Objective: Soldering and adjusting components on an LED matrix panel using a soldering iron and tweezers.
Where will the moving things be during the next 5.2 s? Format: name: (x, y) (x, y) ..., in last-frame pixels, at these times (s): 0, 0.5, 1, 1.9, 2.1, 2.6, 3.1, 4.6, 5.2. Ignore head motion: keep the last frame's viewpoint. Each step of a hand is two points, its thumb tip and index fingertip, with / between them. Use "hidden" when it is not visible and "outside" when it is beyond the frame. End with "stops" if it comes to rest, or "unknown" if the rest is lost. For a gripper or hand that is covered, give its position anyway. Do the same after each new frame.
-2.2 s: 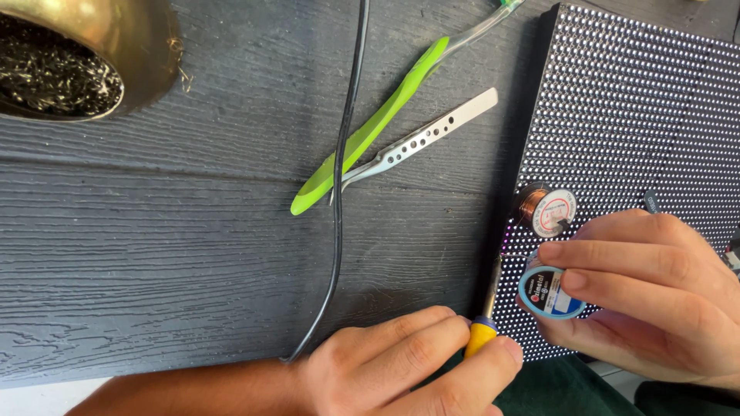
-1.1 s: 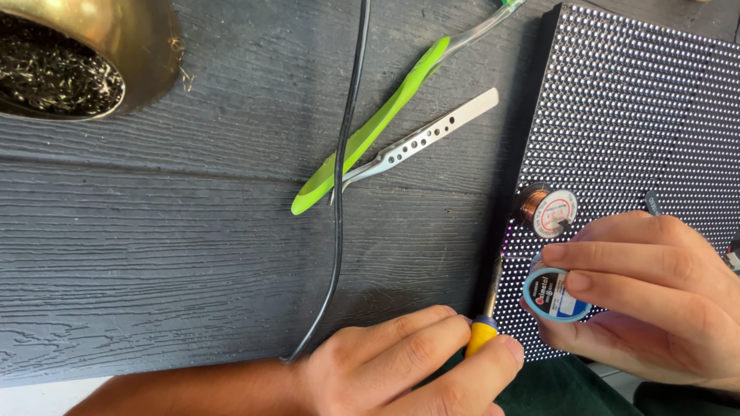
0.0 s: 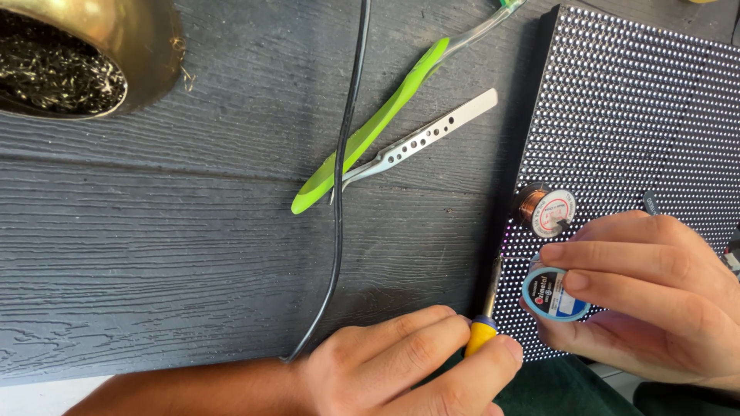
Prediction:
soldering iron with blue and yellow handle: (481, 337) (480, 338) (478, 343) (477, 338) (478, 339) (477, 345) (475, 360) hidden outside
blue spool of solder wire: (555, 292) (557, 292) (557, 290) (555, 292) (556, 293) (556, 290) (559, 290) (711, 172) (711, 172)
black tweezers: (651, 206) (651, 206) (651, 206) (651, 206) (651, 206) (651, 206) (651, 206) (651, 206) outside
left hand: (496, 405)/(512, 346) (495, 411)/(510, 350) (487, 412)/(513, 355) (490, 409)/(507, 347) (493, 410)/(507, 349) outside/(511, 359) (483, 367)/(508, 369) unknown
right hand: (540, 326)/(571, 278) (536, 316)/(575, 278) (537, 320)/(572, 277) (536, 321)/(572, 278) (535, 317)/(571, 279) (536, 321)/(570, 277) (534, 323)/(572, 282) (694, 328)/(738, 264) outside

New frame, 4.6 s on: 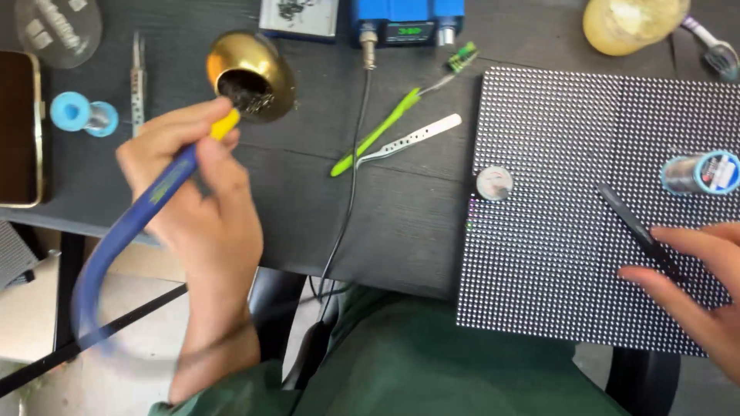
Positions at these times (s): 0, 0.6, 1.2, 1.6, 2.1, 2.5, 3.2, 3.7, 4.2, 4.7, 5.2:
soldering iron with blue and yellow handle: (217, 132) (419, 240) (411, 215) (406, 210) stops
black tweezers: (642, 233) (695, 276) (611, 264) (580, 260) (576, 258) stops
left hand: (200, 134)/(202, 126) (411, 270)/(413, 262) (400, 228)/(421, 229) (393, 227)/(424, 219) (397, 225)/(423, 217) (397, 222)/(422, 214) (404, 226)/(426, 215) (399, 221)/(425, 210) (397, 218)/(425, 211) (399, 220)/(426, 213) (402, 224)/(426, 212)
right hand: (633, 277)/(659, 224) (662, 273)/(639, 259) (507, 212)/(521, 201) (497, 209)/(503, 201) stops

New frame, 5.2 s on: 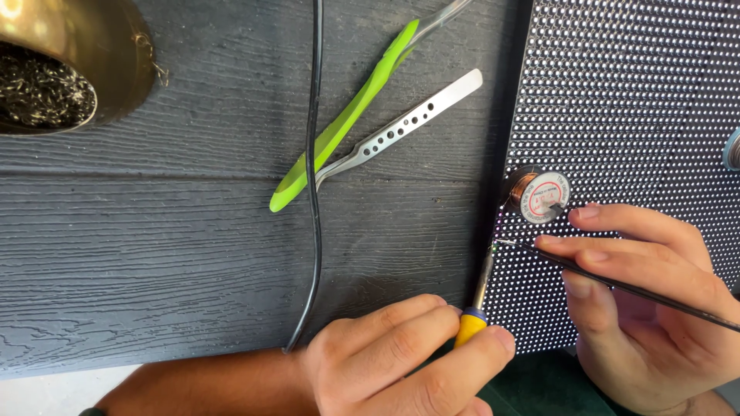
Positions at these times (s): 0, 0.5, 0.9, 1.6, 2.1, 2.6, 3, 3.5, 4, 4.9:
left hand: (480, 409)/(501, 337) (480, 410)/(500, 335) (479, 410)/(501, 333) (475, 405)/(498, 341) (473, 403)/(498, 334) (470, 405)/(498, 335) (470, 397)/(496, 337) (472, 400)/(496, 338) (472, 396)/(500, 331) (480, 397)/(506, 330)

